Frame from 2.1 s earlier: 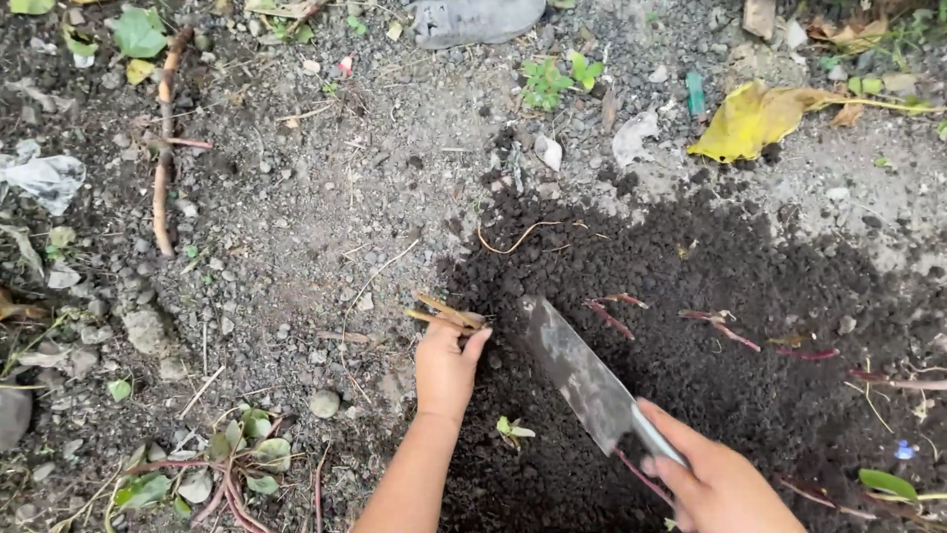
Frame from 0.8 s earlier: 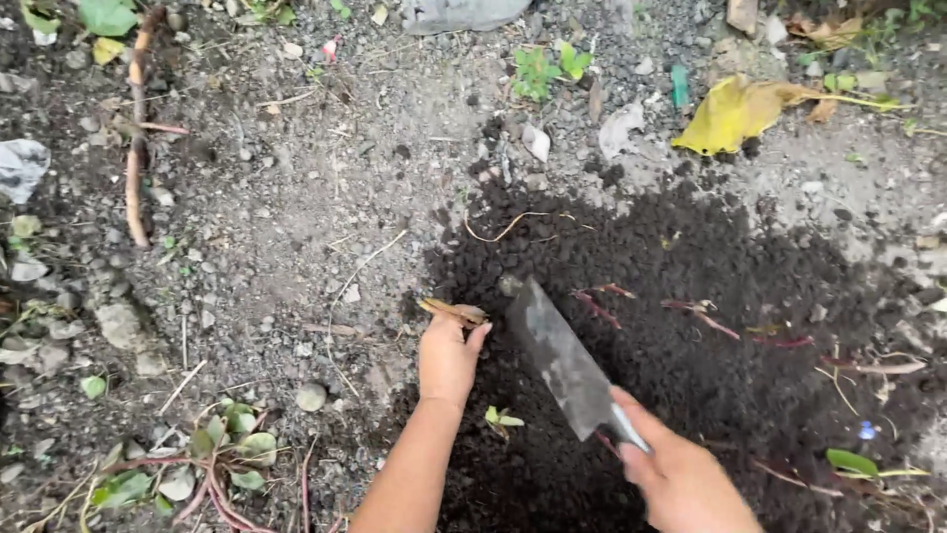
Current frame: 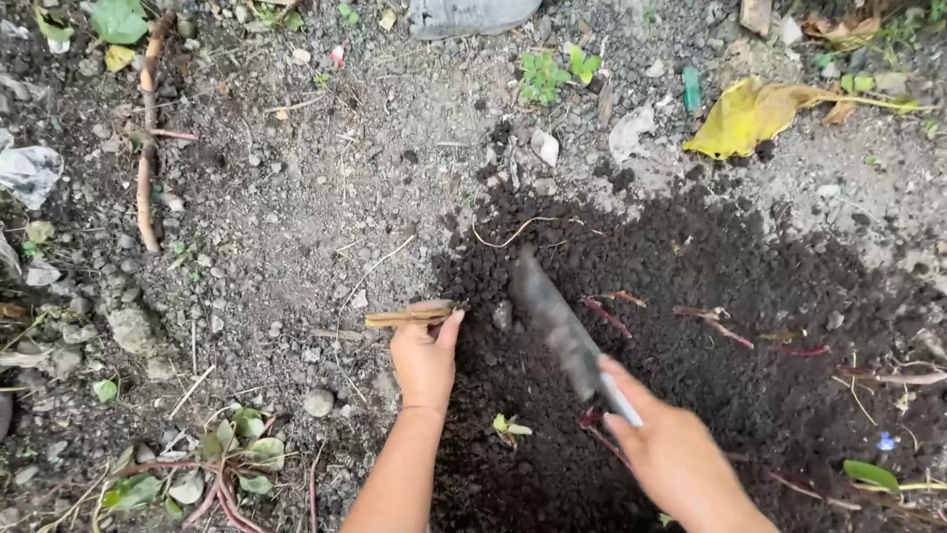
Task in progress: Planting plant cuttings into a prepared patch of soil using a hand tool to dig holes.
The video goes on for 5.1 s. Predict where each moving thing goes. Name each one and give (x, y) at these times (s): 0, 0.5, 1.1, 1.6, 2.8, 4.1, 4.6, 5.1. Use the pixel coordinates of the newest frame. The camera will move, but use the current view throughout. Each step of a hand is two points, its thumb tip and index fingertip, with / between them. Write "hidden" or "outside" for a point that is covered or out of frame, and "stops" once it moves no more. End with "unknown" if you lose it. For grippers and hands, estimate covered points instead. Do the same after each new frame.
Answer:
steel cleaver knife: (570, 341) (603, 367) (561, 363) (543, 302) (570, 363) (599, 385) (558, 369) (557, 317)
pair of curved yellow-brown cuttings: (414, 314) (474, 295) (479, 291) (476, 291) (512, 312) (518, 289) (518, 289) (528, 307)
left hand: (458, 312)/(452, 306) (501, 321)/(499, 316) (489, 319)/(485, 310) (489, 321)/(489, 315) (496, 335)/(502, 292) (482, 363)/(477, 300) (500, 366)/(491, 299) (499, 356)/(504, 317)
right hand: (610, 424)/(600, 359) (646, 469)/(647, 391) (613, 456)/(599, 386) (596, 416)/(579, 345) (615, 462)/(601, 386) (636, 473)/(638, 397) (626, 479)/(595, 410) (595, 420)/(587, 357)

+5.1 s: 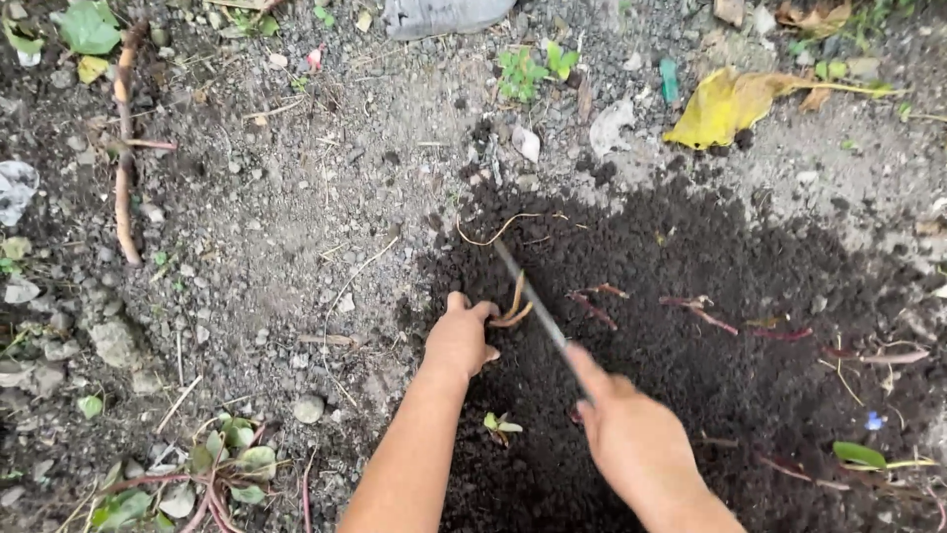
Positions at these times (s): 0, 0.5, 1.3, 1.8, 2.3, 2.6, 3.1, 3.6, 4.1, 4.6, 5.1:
steel cleaver knife: (543, 315) (541, 363) (576, 403) (572, 401) (580, 389) (559, 351) (587, 346) (576, 358) (579, 344) (586, 359) (576, 322)
pair of curved yellow-brown cuttings: (513, 306) (498, 331) (477, 301) (481, 301) (481, 301) (488, 287) (509, 292) (486, 276) (505, 288) (515, 300) (520, 300)
left hand: (488, 357)/(492, 318) (491, 354)/(484, 313) (494, 343)/(480, 310) (485, 366)/(472, 350) (463, 335)/(465, 322) (467, 335)/(479, 283) (471, 320)/(484, 274) (479, 271)/(480, 273) (488, 302)/(496, 294) (484, 322)/(501, 308) (482, 315)/(499, 303)
right hand: (585, 417)/(574, 355) (598, 465)/(580, 396) (634, 480)/(624, 419) (630, 511)/(629, 446) (630, 488)/(626, 418) (611, 454)/(598, 386) (638, 456)/(632, 380) (635, 462)/(624, 387) (646, 443)/(628, 371) (645, 455)/(628, 382) (617, 415)/(606, 348)

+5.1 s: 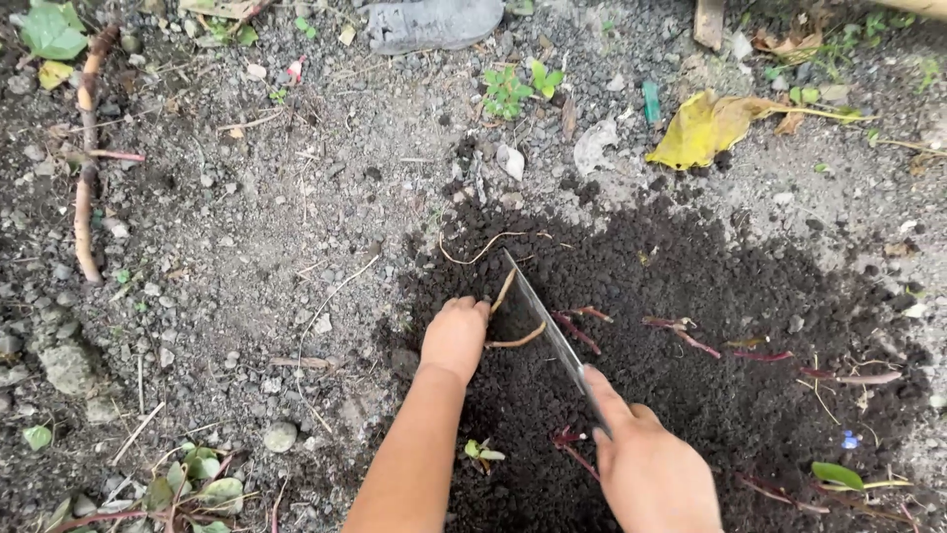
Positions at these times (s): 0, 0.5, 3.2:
steel cleaver knife: (559, 341) (553, 357) outside
left hand: (465, 329)/(482, 317) (487, 333)/(486, 326) (615, 517)/(632, 483)
right hand: (601, 437)/(590, 367) (607, 464)/(589, 388) outside

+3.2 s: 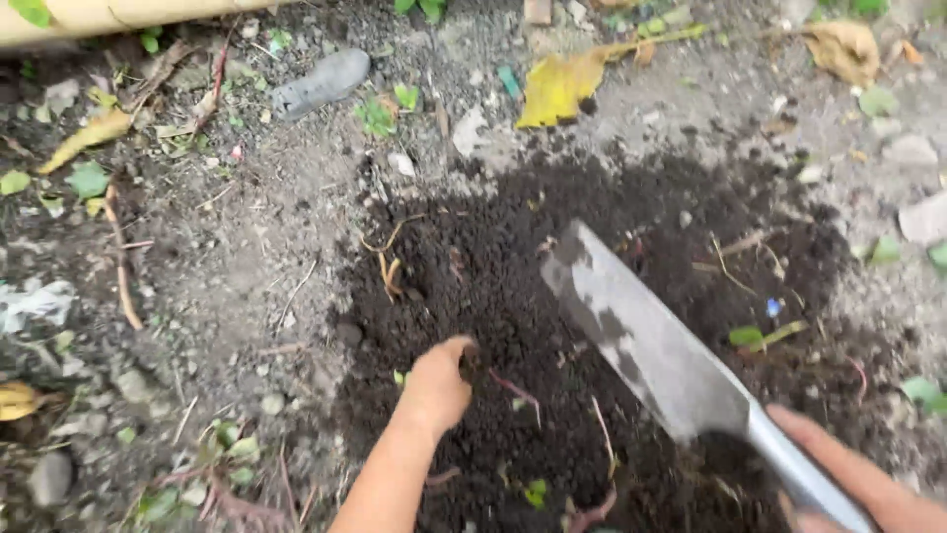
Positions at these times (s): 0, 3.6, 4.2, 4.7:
steel cleaver knife: (673, 363) hidden (489, 451) (501, 445)
thin pink stem cutting: (441, 477) (441, 477) (441, 477) (402, 444)
left hand: (458, 375)/(474, 351) (361, 469)/(362, 452) (438, 507)/(389, 464) (417, 452)/(399, 447)

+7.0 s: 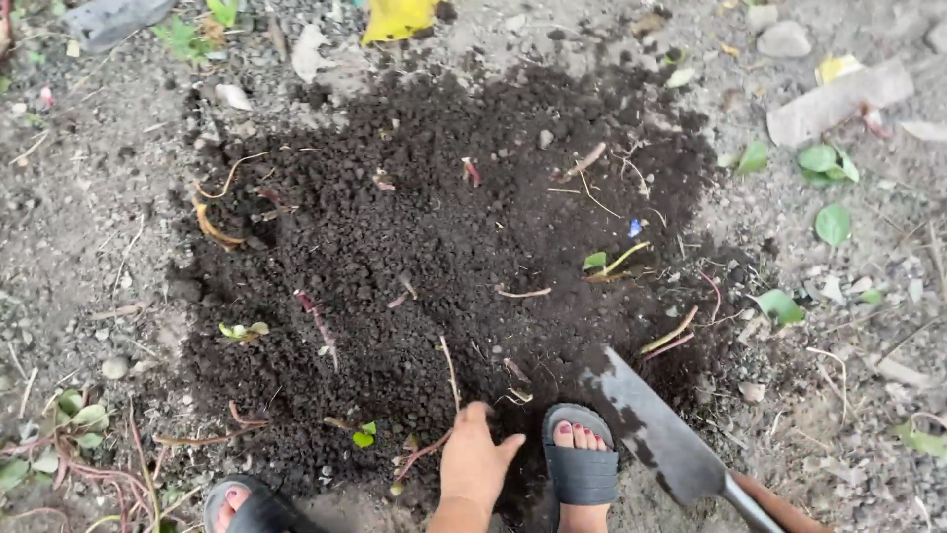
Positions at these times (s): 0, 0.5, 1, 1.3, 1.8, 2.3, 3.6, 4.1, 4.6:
steel cleaver knife: hidden (610, 413) (647, 406) (680, 410) (736, 478) outside (660, 459) hidden hidden
short pale stem cutting: (516, 385) (519, 384) (541, 404) (550, 395) stops
pair of tan and pink cuttings: (670, 335) (670, 335) (670, 335) (670, 335) (670, 335) (670, 335) (663, 308) (652, 323) (652, 306)
left hand: (519, 438)/(494, 416) (528, 401)/(516, 360) (529, 407)/(539, 380) (533, 430)/(521, 394) (627, 532)/(604, 486) (854, 522)/(820, 436) (659, 324)/(656, 314) (645, 331)/(643, 323) (644, 324)/(638, 312)

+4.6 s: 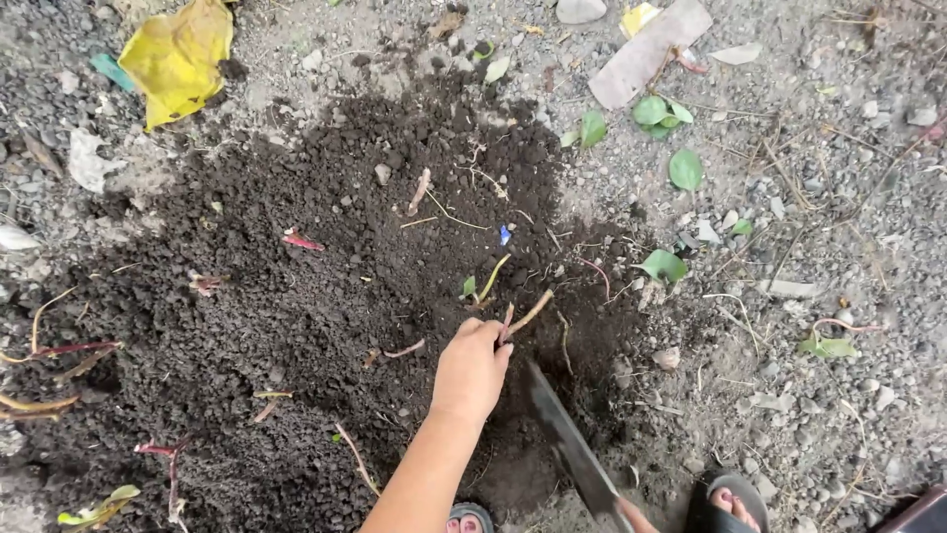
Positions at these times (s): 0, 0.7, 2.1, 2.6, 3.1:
steel cleaver knife: hidden (601, 406) (591, 384) (585, 386) (579, 388)
pair of tan and pink cuttings: (522, 318) (531, 362) (506, 387) (514, 405) (499, 386)
left hand: (507, 350)/(502, 336) (517, 380)/(520, 380) (499, 395)/(505, 379) (496, 399)/(509, 385) (502, 389)/(506, 377)

